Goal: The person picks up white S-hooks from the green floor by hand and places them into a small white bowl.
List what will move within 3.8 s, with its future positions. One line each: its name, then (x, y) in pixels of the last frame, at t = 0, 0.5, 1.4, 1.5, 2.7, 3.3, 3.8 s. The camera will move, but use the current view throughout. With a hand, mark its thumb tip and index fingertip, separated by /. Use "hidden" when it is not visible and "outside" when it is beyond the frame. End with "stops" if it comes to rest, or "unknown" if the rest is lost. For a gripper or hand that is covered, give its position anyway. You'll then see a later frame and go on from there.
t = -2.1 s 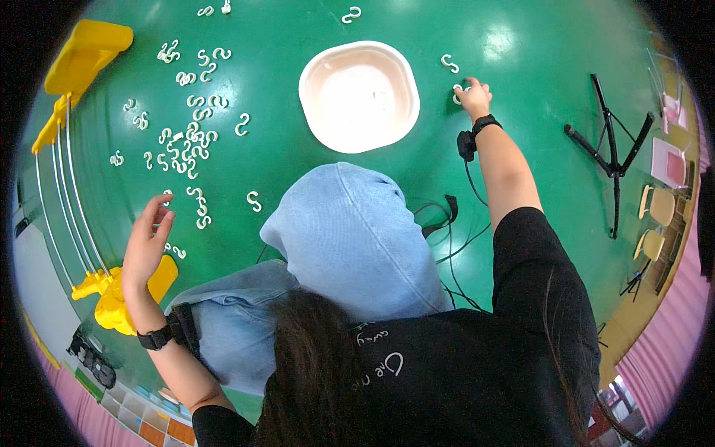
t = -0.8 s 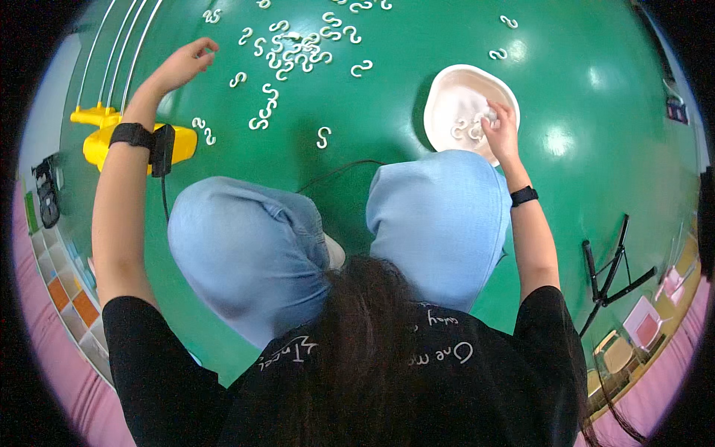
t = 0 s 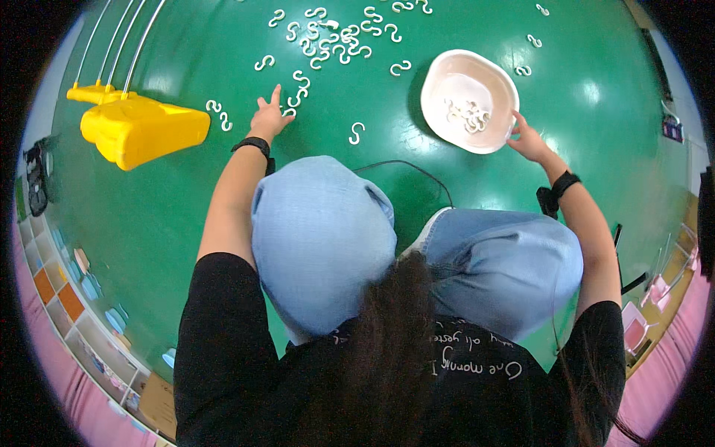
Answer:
small white bowl: (469, 102) (453, 93) stops
bunch of white S-hooks: (296, 95) (308, 82) (368, 79) (391, 77) hidden hidden hidden
left hand: (291, 118)/(277, 85) (310, 101)/(311, 68) (377, 81)/(376, 76) (400, 81)/(402, 73) (295, 79)/(295, 63) (283, 69)/(289, 61) (317, 82)/(324, 71)
right hand: (511, 138)/(517, 110) (546, 163)/(545, 153) (535, 154)/(534, 147) (535, 155)/(534, 148) (544, 173)/(543, 165) (551, 228)/(552, 221) (549, 187)/(549, 179)

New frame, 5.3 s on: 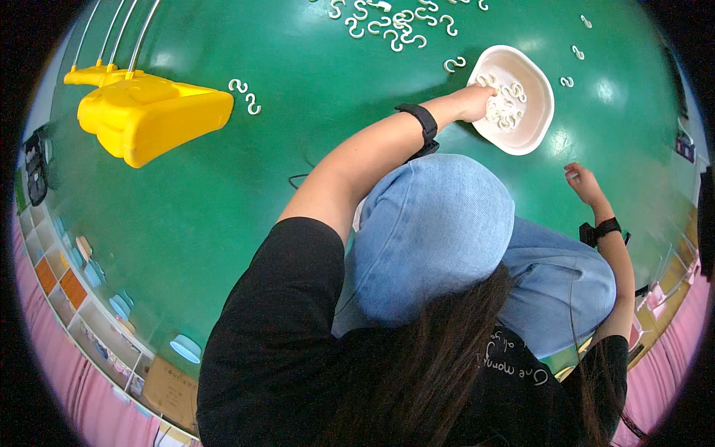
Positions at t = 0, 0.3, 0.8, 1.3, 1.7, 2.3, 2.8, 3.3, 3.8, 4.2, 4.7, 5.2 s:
bunch of white S-hooks: hidden hidden (405, 29) (405, 29) (405, 29) (433, 14) (430, 42) (474, 57) hidden hidden hidden hidden
bunch of white S-hooks: hidden hidden (358, 9) (358, 9) (358, 9) (358, 9) (358, 9) (358, 9) (358, 9) (358, 9) (369, 4) (430, 54)
left hand: (477, 106)/(496, 95) (369, 48)/(380, 37) (277, 96)/(267, 86) (436, 79)/(440, 69) (488, 87)/(495, 81) (441, 39)/(439, 14) (436, 57)/(431, 47) (480, 60)/(464, 55) (477, 66)/(477, 63) (380, 61)/(376, 31) (391, 25)/outside (424, 62)/(427, 55)
right hand: (568, 176)/(566, 167) (571, 176)/(570, 167) (569, 180)/(567, 174) (571, 199)/(569, 193) (570, 230)/(570, 224) (555, 272)/(554, 267) (563, 250)/(562, 246) (566, 229)/(565, 224) (563, 227)/(562, 221) (565, 231)/(564, 225) (560, 242)/(559, 236) (560, 242)/(559, 237)

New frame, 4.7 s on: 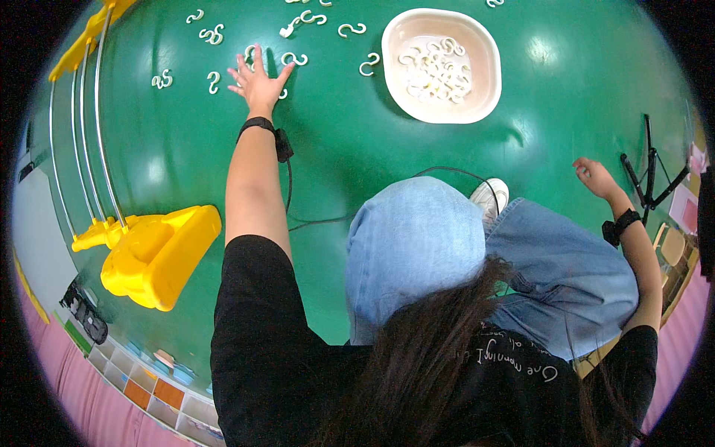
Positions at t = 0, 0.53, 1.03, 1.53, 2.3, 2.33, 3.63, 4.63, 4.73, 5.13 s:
bunch of white S-hooks: (257, 65) (338, 71) (336, 75) (393, 40) hidden hidden hidden hidden hidden hidden
left hand: (293, 65)/(254, 46) (343, 78)/(340, 70) (345, 78)/(339, 72) (415, 46)/(410, 40) (347, 67)/(339, 51) (349, 74)/(340, 56) (368, 72)/(364, 58) (422, 78)/(422, 64) (406, 82)/(407, 68) (283, 127)/(282, 120)
right hand: (579, 173)/(576, 165) (578, 173)/(576, 166) (578, 166)/(575, 160) (576, 163)/(573, 157) (574, 158)/(571, 152) (575, 158)/(572, 152) (580, 184)/(578, 179) (572, 159)/(569, 154) (567, 146)/(563, 140) (487, 66)/(494, 47)

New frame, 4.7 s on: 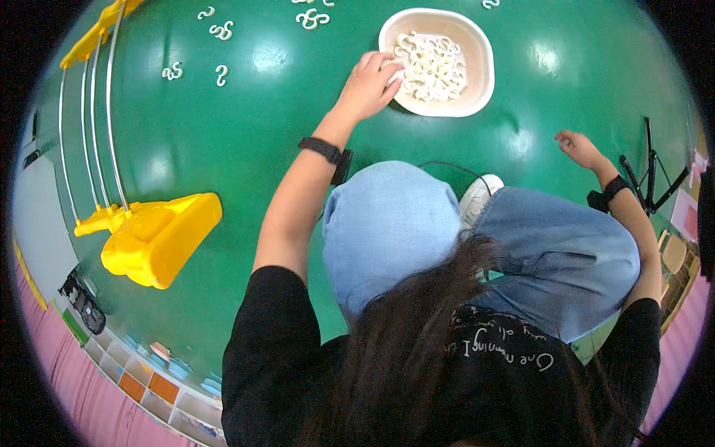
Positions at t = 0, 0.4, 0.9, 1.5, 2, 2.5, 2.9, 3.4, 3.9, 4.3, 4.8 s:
small white bowl: (437, 61) (437, 64) (461, 61) (493, 50) (552, 115) (500, 86) (461, 57) (482, 78) (484, 84) stops
bunch of white S-hooks: (312, 19) (312, 19) (312, 19) (312, 19) (324, 24) (356, 39) (419, 19) hidden hidden hidden hidden
left hand: (399, 80)/(401, 67) (284, 121)/(283, 115) (234, 58)/(234, 50) (290, 38)/(297, 16) (342, 21)/(329, 0) (349, 47)/(355, 38) (423, 25)/(423, 15) (414, 22)/(417, 22) (405, 92)/(414, 71) (390, 85)/(404, 70) (474, 67)/(492, 41)
right hand: (561, 144)/(557, 138) (481, 66)/(488, 48) (483, 81)/(478, 75) (518, 80)/(512, 79) (569, 156)/(563, 153) (535, 119)/(529, 117) (503, 80)/(496, 76) (514, 103)/(509, 98) (515, 109)/(512, 105) stops

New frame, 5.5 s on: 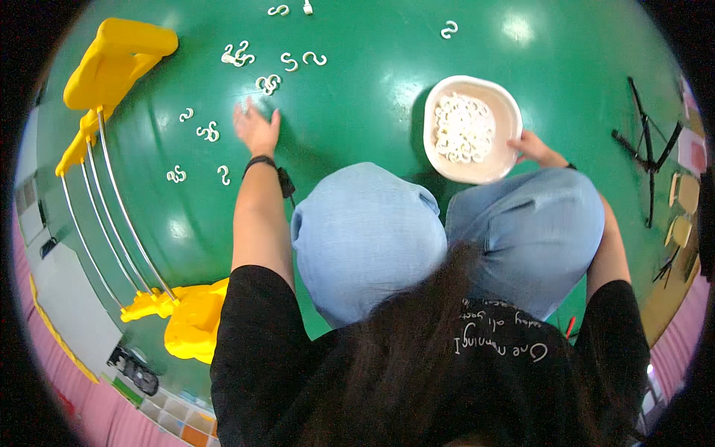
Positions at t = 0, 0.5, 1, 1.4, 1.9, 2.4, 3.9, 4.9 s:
small white bowl: (473, 130) (506, 158) (514, 164) (491, 151) (418, 112) stops
bunch of white S-hooks: (268, 84) (281, 80) (376, 101) (339, 71) (406, 47) hidden hidden hidden
left hand: (278, 111)/(251, 97) (312, 75)/(286, 57) (377, 110)/(379, 92) (355, 74)/(341, 60) (426, 57)/(413, 41) (357, 65)/(363, 62) (187, 169)/(180, 170) (244, 121)/(234, 120)
right hand: (507, 141)/(505, 137) (533, 177)/(532, 174) (538, 184)/(537, 181) (520, 160)/(519, 159) (459, 113)/(457, 111) (479, 116)/(475, 114) (584, 169)/(584, 168) (582, 177)/(581, 177)

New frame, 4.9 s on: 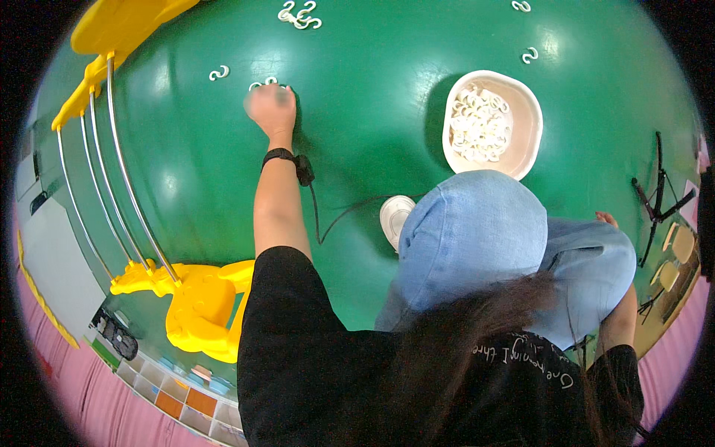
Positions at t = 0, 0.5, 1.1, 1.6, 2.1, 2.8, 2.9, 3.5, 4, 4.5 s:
bunch of white S-hooks: (266, 86) (288, 106) hidden hidden hidden hidden hidden hidden hidden hidden
bunch of white S-hooks: (299, 15) (299, 15) (299, 15) (299, 15) (299, 15) outside outside (410, 35) (496, 123) hidden
left hand: (288, 89)/(277, 86) (300, 97)/(288, 98) (499, 136)/(498, 122) (484, 124)/(479, 113) (277, 49)/(251, 40) (352, 10)/outside (374, 16)/(366, 1) (418, 51)/(412, 43) (493, 132)/(503, 126) (480, 131)/(494, 128)
right hand: (601, 217)/(599, 216) (594, 205)/(592, 203) (588, 190)/(586, 185) (590, 200)/(588, 195) (592, 219)/(591, 215) (588, 271)/(587, 268) unknown

